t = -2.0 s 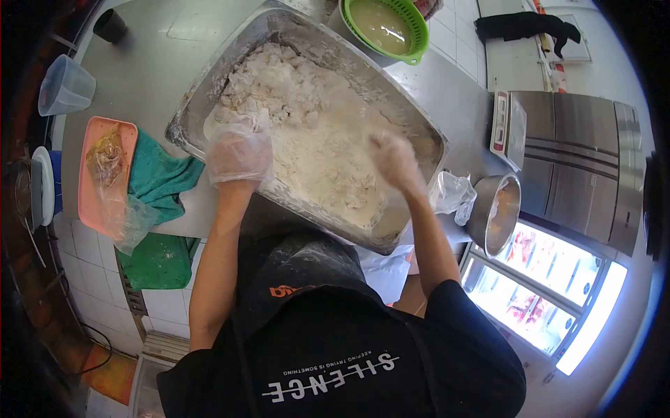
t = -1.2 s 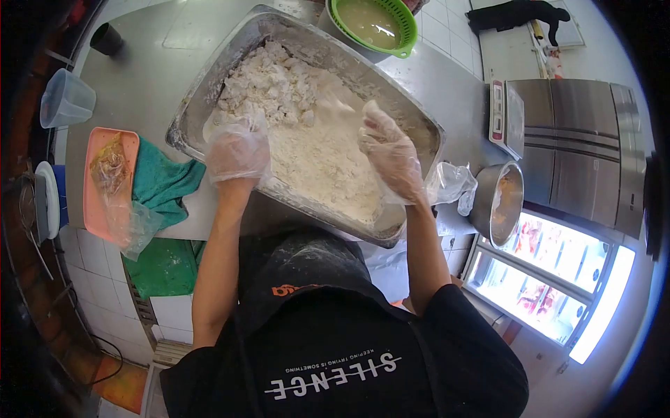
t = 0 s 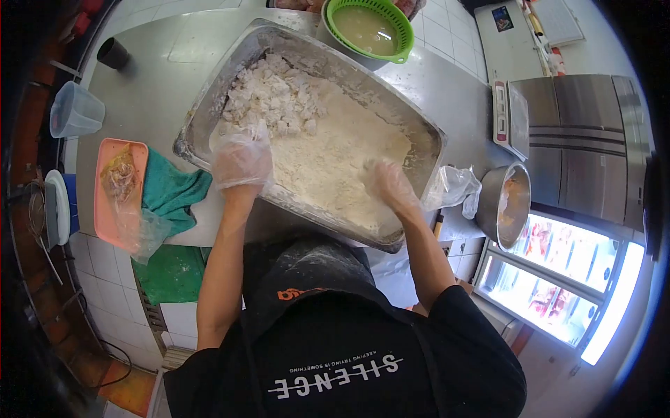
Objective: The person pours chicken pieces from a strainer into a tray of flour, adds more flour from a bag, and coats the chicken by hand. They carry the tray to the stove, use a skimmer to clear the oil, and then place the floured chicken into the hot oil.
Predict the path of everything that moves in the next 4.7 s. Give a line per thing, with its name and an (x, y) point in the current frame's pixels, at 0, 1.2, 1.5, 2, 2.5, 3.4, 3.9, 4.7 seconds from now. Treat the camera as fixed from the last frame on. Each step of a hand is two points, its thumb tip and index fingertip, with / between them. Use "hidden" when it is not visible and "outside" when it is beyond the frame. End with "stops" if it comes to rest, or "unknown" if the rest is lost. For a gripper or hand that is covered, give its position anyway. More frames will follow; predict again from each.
metal tray of flour: (312, 136) (320, 134) (322, 138) (323, 140) (199, 278) (95, 365) (50, 333) hidden
left hand: (267, 145)/(253, 145) (268, 149)/(251, 153) (271, 143)/(253, 148) (208, 97)/(200, 92) (137, 323)/(143, 321) (109, 396)/(116, 397) (56, 360)/(61, 362) unknown
right hand: (368, 172)/(371, 172) (335, 194)/(352, 182) (356, 165)/(355, 175) (423, 195)/(440, 174) (193, 228)/(195, 199) (71, 331)/(75, 326) (41, 317)/(45, 314) unknown

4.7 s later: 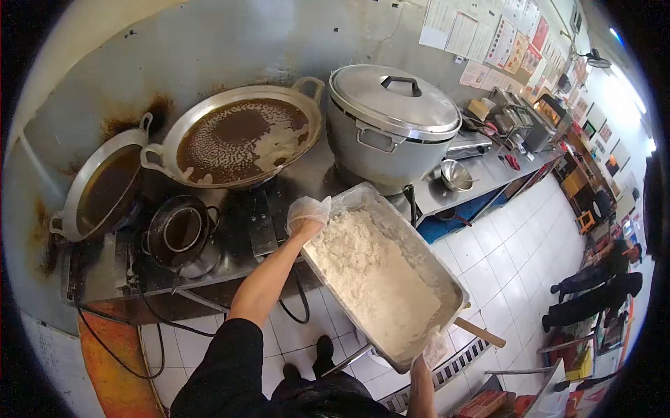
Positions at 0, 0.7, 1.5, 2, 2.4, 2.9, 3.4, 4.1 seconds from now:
metal tray of flour: (379, 277) (347, 251) (329, 247) stops
round mesh skimmer: (182, 234) (182, 234) (182, 234) (178, 214) (176, 212) (160, 164) (278, 89) (231, 149)
left hand: (331, 197)/(315, 209) (273, 289)/(271, 301) (172, 305)/(177, 303) (247, 417)/(251, 417) (222, 381)/(227, 378) (233, 388)/(239, 388) (233, 336)/(234, 335) (238, 348)/(241, 351)
right hand: (438, 328)/(427, 333) (405, 301)/(399, 316) (223, 262)/(223, 263) (192, 253)/(195, 247) (208, 251)/(202, 240) (178, 181)/(186, 202) (300, 107)/(306, 105) (246, 147)/(255, 155)

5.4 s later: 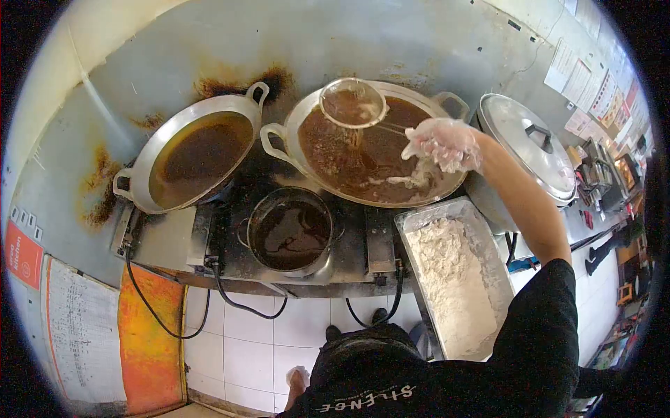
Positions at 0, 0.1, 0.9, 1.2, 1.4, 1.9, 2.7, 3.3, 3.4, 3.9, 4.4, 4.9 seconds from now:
round mesh skimmer: (359, 107) (362, 120) (285, 173) (297, 210) (299, 213) (308, 211) (425, 92) (411, 140) (407, 153) (343, 162) (323, 111) (342, 61)
left hand: (303, 366)/(304, 365) (299, 364)/(302, 365) (295, 368)/(301, 371) (320, 394)/(323, 398) (318, 393)/(322, 396) (303, 378)/(306, 384) (308, 372)/(306, 377) (296, 364)/(304, 366) (295, 361)/(302, 364) (295, 357)/(300, 360) (359, 304)/(362, 302) (389, 286)/(391, 291)
right hand: (413, 134)/(412, 153) (414, 140)/(414, 159) (350, 252)/(352, 246) (367, 254)/(367, 247) (366, 252)/(367, 247) (367, 254)/(369, 252) (456, 136)/(461, 133) (430, 177)/(433, 183) (423, 177)/(428, 187) (400, 172)/(410, 188) (383, 128)/(388, 147) (401, 84)/(402, 103)

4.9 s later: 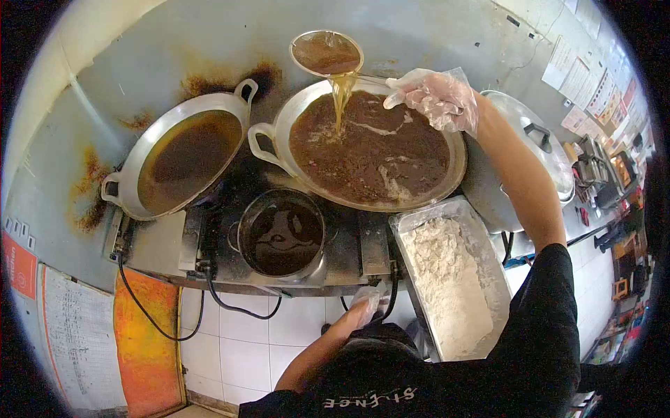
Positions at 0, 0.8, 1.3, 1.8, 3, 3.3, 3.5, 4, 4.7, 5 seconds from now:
round mesh skimmer: (333, 56) (369, 74) (376, 103) (378, 123) (287, 225) (285, 233) stops
left hand: (384, 289)/(386, 294) (378, 286)/(382, 287) (382, 291)/(381, 289) (384, 291)/(379, 292) (288, 386)/(288, 386) (323, 339)/(324, 338) (394, 329)/(398, 324) (424, 311)/(419, 312) (460, 309)/(455, 307) (436, 306)/(431, 308)
right hand: (397, 82)/(398, 102) (424, 106)/(423, 127) (428, 138)/(426, 157) (422, 157)/(420, 176) (328, 281)/(331, 287) (420, 272)/(417, 273) (452, 248)/(449, 243) (452, 245)/(449, 237) (473, 237)/(470, 235) (439, 242)/(445, 232)

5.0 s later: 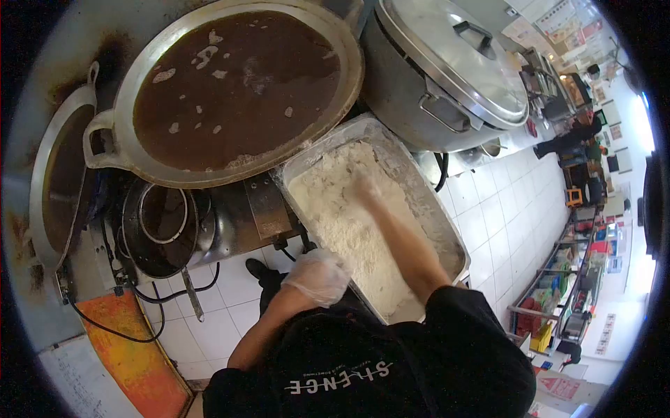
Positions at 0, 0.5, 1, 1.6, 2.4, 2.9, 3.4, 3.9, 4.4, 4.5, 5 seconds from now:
handful of floured chicken pieces: hidden hidden (361, 171) (385, 161) (299, 80) (236, 95) (236, 95) (236, 95) (236, 95) (236, 95) hidden
handful of floured chicken pieces: hidden hidden hidden hidden hidden hidden hidden hidden (385, 178) (391, 169) (384, 50)
left hand: (345, 279)/(340, 281) (309, 275)/(306, 275) (329, 263)/(325, 259) (327, 261)/(323, 260) (326, 260)/(323, 259) (340, 273)/(333, 274) (336, 274)/(333, 275) (336, 273)/(333, 272) (337, 280)/(331, 273) (337, 277)/(332, 273) (338, 274)/(337, 274)
right hand: (348, 178)/(354, 163) (336, 178)/(352, 149) (350, 170)/(349, 157) (409, 145)/(412, 120) (311, 62)/(317, 48) (378, 176)/(367, 159) (336, 189)/(334, 160) (355, 208)/(351, 174) (372, 193)/(372, 170) (385, 187)/(383, 159) (373, 41)/(377, 7)

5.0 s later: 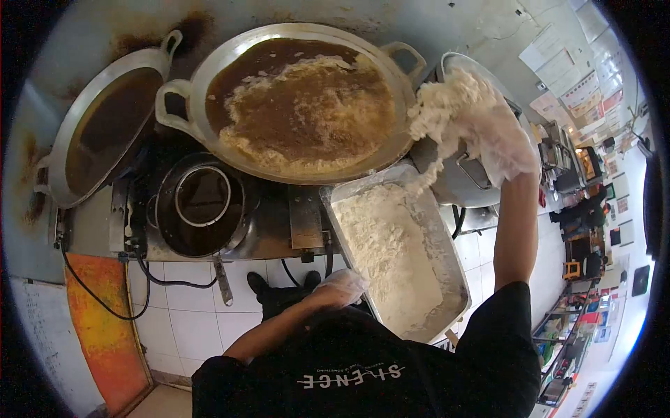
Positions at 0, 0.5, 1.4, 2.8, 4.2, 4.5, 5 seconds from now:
handful of floured chicken pieces: (440, 111) (316, 127) (266, 129) hidden hidden hidden hidden
handful of floured chicken pieces: hidden hidden hidden hidden (404, 236) (404, 237) (452, 132)
right hand: (454, 110)/(455, 83) (304, 140)/(292, 124) (395, 192)/(397, 190) (396, 224)/(396, 209) (403, 240)/(401, 229) (405, 244)/(400, 230) (437, 132)/(438, 122)

